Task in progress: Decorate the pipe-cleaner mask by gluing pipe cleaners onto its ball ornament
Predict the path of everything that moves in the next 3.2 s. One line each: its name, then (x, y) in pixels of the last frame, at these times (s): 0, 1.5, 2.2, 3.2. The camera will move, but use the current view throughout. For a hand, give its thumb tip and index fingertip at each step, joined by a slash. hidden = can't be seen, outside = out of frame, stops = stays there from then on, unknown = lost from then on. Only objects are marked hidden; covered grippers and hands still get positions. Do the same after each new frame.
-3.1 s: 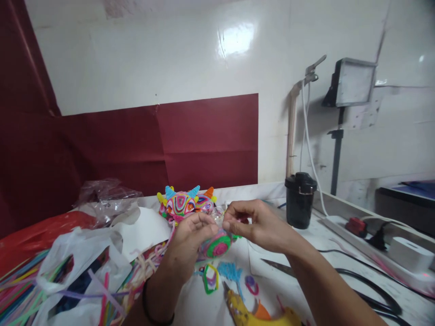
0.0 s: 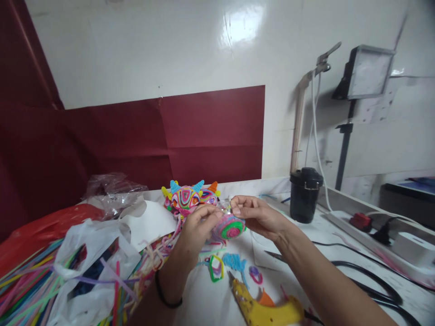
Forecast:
clear ball ornament with pink and green spiral: (228, 222) (217, 220) (212, 219) (217, 218)
yellow hot glue gun: (263, 311) (263, 311) (260, 324) (268, 271)
right hand: (233, 214)/(235, 210) (228, 209)/(240, 214) outside/(253, 320) (279, 293)/(262, 262)

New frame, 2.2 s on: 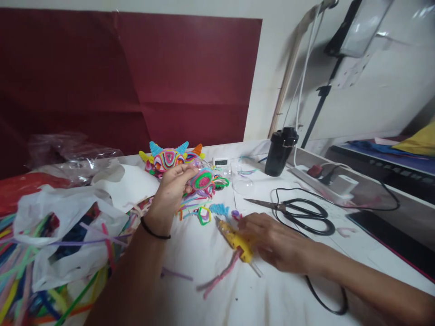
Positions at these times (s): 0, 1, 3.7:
clear ball ornament with pink and green spiral: (200, 175) (205, 174) (209, 164)
yellow hot glue gun: (241, 244) (251, 209) hidden
left hand: (201, 170)/(196, 174) (202, 175)/(200, 174) (209, 171)/(204, 170)
right hand: (255, 250)/(236, 243) (258, 222)/(247, 203) unknown

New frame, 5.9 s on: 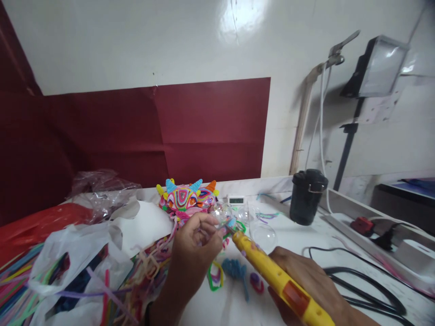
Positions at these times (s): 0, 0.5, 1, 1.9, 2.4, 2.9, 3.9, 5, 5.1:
clear ball ornament with pink and green spiral: (223, 217) (224, 216) (224, 216) (226, 216) (227, 213) (226, 216) (223, 220) (211, 213) (212, 214)
yellow hot glue gun: hidden hidden (279, 276) (278, 284) (277, 277) (276, 272) (278, 276) outside outside
left hand: (223, 230)/(217, 226) (222, 231)/(216, 227) (220, 228)/(215, 225) (223, 229)/(218, 226) (224, 228)/(216, 227) (223, 226)/(216, 224) (216, 221)/(208, 222) (207, 213)/(204, 215) (208, 215)/(205, 217)

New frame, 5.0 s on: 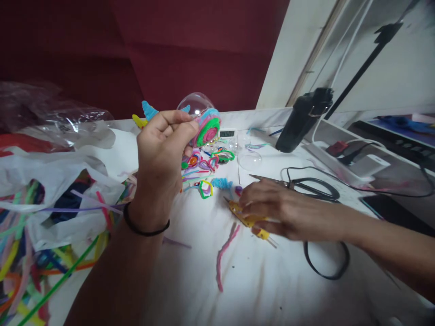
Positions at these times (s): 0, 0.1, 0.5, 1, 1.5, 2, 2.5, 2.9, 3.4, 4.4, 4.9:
clear ball ornament with pink and green spiral: (200, 120) (202, 123) (204, 129) (210, 140) (215, 142) (221, 144) (226, 145) stops
pink pipe cleaner: (222, 253) (222, 253) (215, 270) (308, 145) (277, 116) (247, 132) (237, 140) stops
left hand: (195, 122)/(192, 122) (197, 126)/(194, 125) (201, 130)/(193, 128) (207, 139)/(199, 138) (214, 145)/(206, 143) (222, 147)/(216, 145) (225, 151)/(220, 148) (227, 152)/(222, 149) (230, 150)/(221, 150) (225, 152)/(216, 156) (224, 150)/(213, 153)
right hand: (252, 226)/(241, 225) (234, 247)/(239, 252) (218, 261)/(221, 263) (283, 138)/(266, 137) (272, 128)/(259, 144) (270, 125)/(263, 141) (263, 125)/(263, 144) (261, 127)/(261, 145) (259, 132)/(259, 146) (255, 136)/(253, 147) (251, 134)/(254, 148)

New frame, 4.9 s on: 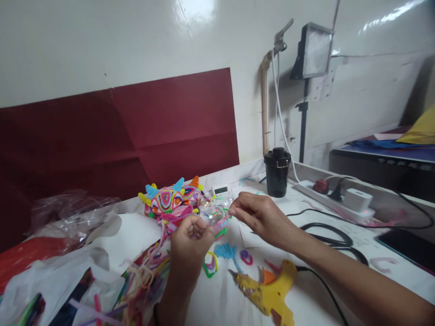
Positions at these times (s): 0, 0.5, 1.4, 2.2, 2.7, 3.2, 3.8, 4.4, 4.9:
clear ball ornament with pink and green spiral: (216, 220) (214, 219) (216, 222) (219, 223) (218, 224) (219, 224) (217, 227) (221, 232) (223, 232)
right hand: (231, 209)/(237, 219) (228, 208)/(235, 219) (221, 220)/(228, 225) (221, 225)/(229, 223) (223, 225)/(230, 224) (222, 223)/(232, 221) (225, 221)/(223, 206) (225, 224)/(223, 211) (227, 221)/(225, 208)

